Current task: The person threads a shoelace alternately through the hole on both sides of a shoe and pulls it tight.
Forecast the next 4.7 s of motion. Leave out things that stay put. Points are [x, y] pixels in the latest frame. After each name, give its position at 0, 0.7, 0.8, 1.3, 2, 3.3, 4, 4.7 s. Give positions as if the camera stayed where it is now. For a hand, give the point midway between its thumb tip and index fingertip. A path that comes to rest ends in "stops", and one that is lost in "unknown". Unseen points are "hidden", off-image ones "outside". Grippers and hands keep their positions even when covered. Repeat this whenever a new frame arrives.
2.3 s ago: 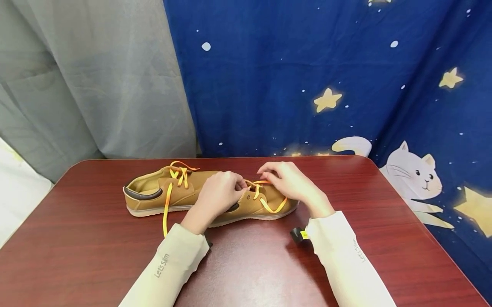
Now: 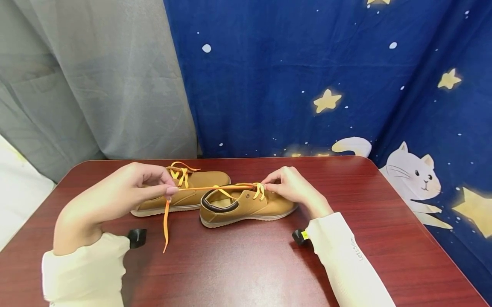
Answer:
yellow-orange shoelace: [228, 187] [227, 195] [227, 195] [227, 188] [230, 191] [235, 183] [234, 187] [242, 178]
left hand: [168, 193] [170, 193] [168, 192] [161, 193] [176, 204] [189, 175] [217, 174] [240, 186]
right hand: [257, 188] [256, 189] [256, 189] [256, 189] [252, 190] [256, 190] [257, 190] [249, 195]

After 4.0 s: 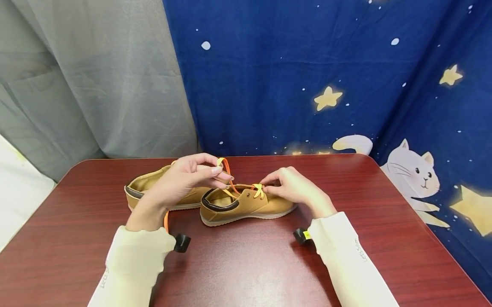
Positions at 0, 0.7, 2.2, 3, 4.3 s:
yellow-orange shoelace: [234, 186] [242, 176] [243, 181] stops
left hand: [217, 173] [240, 184] [240, 192] [237, 194] [235, 196]
right hand: [257, 188] [249, 193] [249, 196] [249, 196] [247, 203]

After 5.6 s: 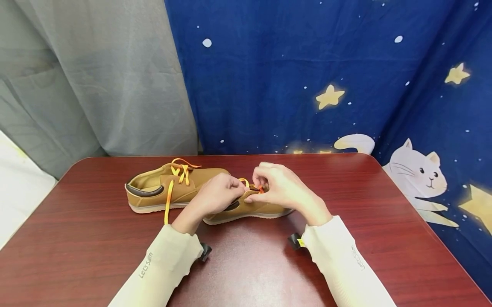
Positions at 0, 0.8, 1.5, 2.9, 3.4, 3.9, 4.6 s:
yellow-orange shoelace: [247, 184] [249, 192] [248, 208] [246, 205] [247, 204] [242, 200] [240, 199]
left hand: [238, 196] [241, 205] [239, 205] [222, 190] [208, 185] [218, 182] [226, 171]
right hand: [248, 198] [248, 214] [246, 250] [246, 232] [252, 205] [247, 187] [247, 188]

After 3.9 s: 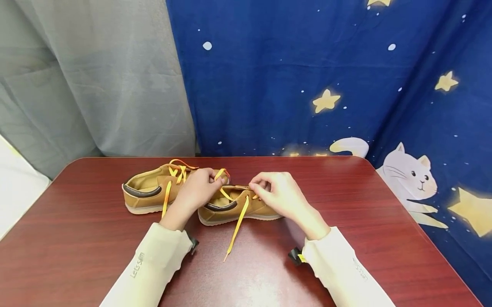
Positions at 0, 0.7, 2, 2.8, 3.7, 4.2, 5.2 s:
left hand: [216, 183] [225, 172] [210, 150] [235, 188] [232, 191] [232, 192] [239, 189]

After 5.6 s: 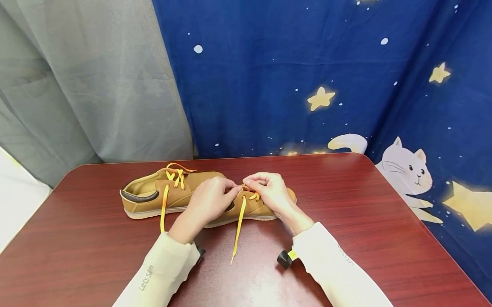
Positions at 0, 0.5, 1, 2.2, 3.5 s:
yellow-orange shoelace: [244, 200] [244, 199] [244, 196] [245, 195] [249, 190]
right hand: [240, 182] [239, 179] [242, 166] [245, 167] [269, 171]

